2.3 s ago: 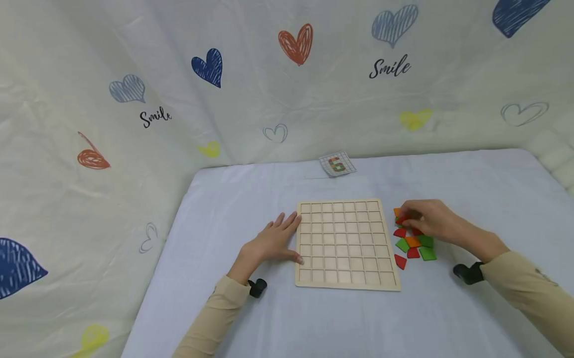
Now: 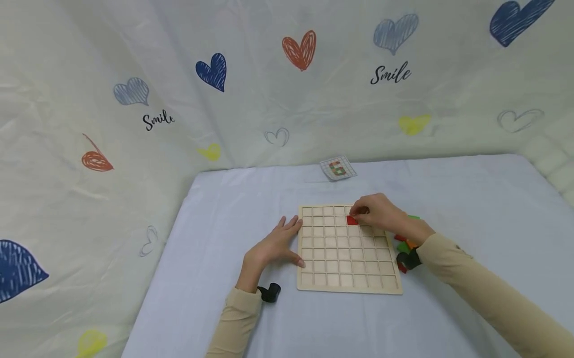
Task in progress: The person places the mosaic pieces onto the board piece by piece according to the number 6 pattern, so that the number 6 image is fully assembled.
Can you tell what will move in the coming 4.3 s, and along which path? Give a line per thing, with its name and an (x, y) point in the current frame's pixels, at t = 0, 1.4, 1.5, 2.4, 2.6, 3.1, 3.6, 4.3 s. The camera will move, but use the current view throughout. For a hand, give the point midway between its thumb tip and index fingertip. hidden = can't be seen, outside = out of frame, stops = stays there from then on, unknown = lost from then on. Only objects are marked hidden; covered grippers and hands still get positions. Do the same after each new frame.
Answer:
orange square tile: (401, 216) (401, 216) (401, 216) (401, 216) (399, 215) (377, 216) (362, 215) (343, 219)
right hand: (361, 217) (410, 218) (409, 216) (405, 216) (403, 214) (386, 215) (371, 214) (352, 221)

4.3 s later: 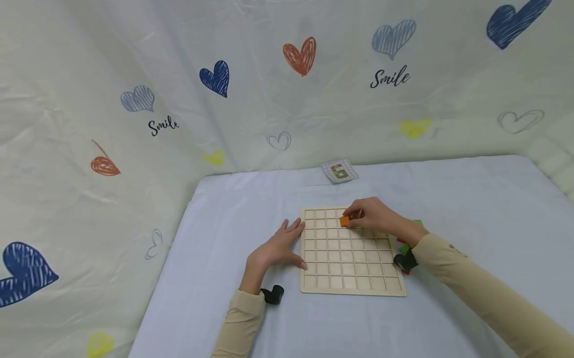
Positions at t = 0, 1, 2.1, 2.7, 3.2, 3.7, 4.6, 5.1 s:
red quarter-circle tile: (404, 238) (404, 238) (404, 238) (404, 238) (404, 238) (406, 239) (405, 237) (392, 230)
right hand: (353, 222) (363, 220) (408, 233) (412, 232) (410, 240) (412, 241) (411, 241) (396, 232)

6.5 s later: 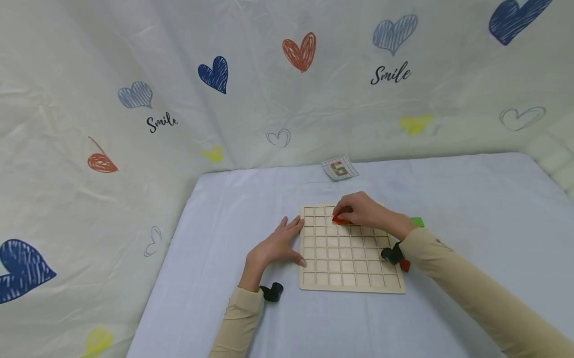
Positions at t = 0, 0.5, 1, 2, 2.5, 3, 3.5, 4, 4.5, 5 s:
right hand: (344, 218) (337, 220) (336, 220) (360, 221) (378, 222) (396, 219) (403, 222) (410, 223) stops

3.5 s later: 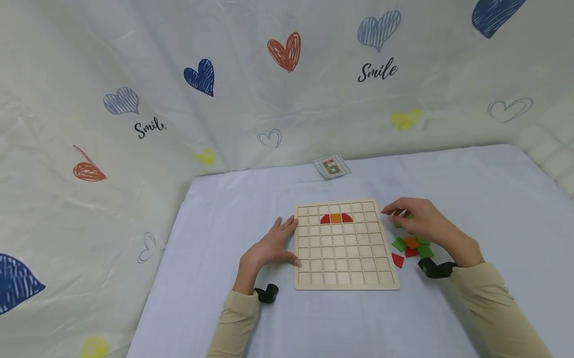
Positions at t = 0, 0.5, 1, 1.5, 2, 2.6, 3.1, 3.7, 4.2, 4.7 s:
green square tile: (398, 224) (398, 224) (398, 221) (395, 224) (386, 222) (377, 223) (368, 224) (348, 227) (334, 228) (324, 230)
right hand: (394, 218) (402, 219) (403, 224) (401, 223) (395, 219) (388, 222) (380, 223) (359, 227) (344, 228) (334, 230)

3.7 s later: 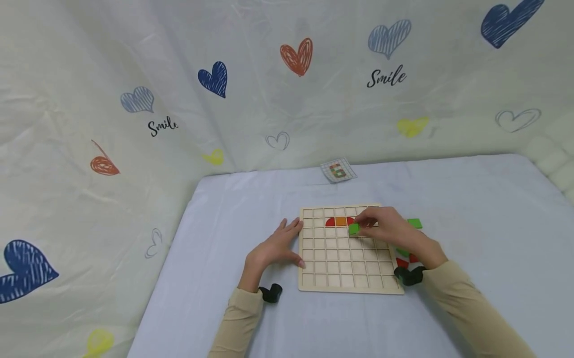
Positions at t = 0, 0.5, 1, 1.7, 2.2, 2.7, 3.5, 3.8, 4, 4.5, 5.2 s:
green square tile: (353, 230) (340, 230) (330, 232) stops
right hand: (365, 230) (349, 230) (339, 232) (340, 233) (352, 231) (373, 234) (407, 244) (417, 249) (422, 250) (424, 252) (414, 246)

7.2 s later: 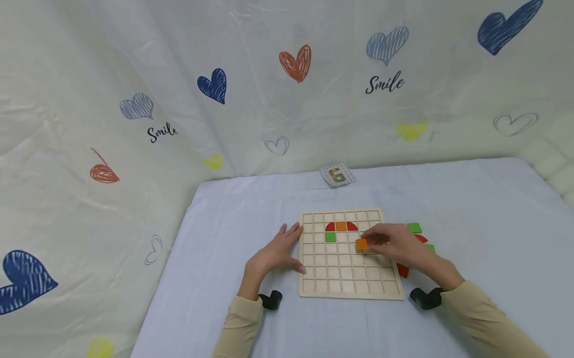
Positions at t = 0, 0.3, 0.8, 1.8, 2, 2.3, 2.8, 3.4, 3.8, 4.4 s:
orange square tile: (361, 245) (355, 244) (347, 245) (331, 247) stops
right hand: (371, 247) (366, 247) (357, 247) (341, 249) (340, 249) (346, 248) (372, 243) (403, 242) (411, 248) (413, 257)

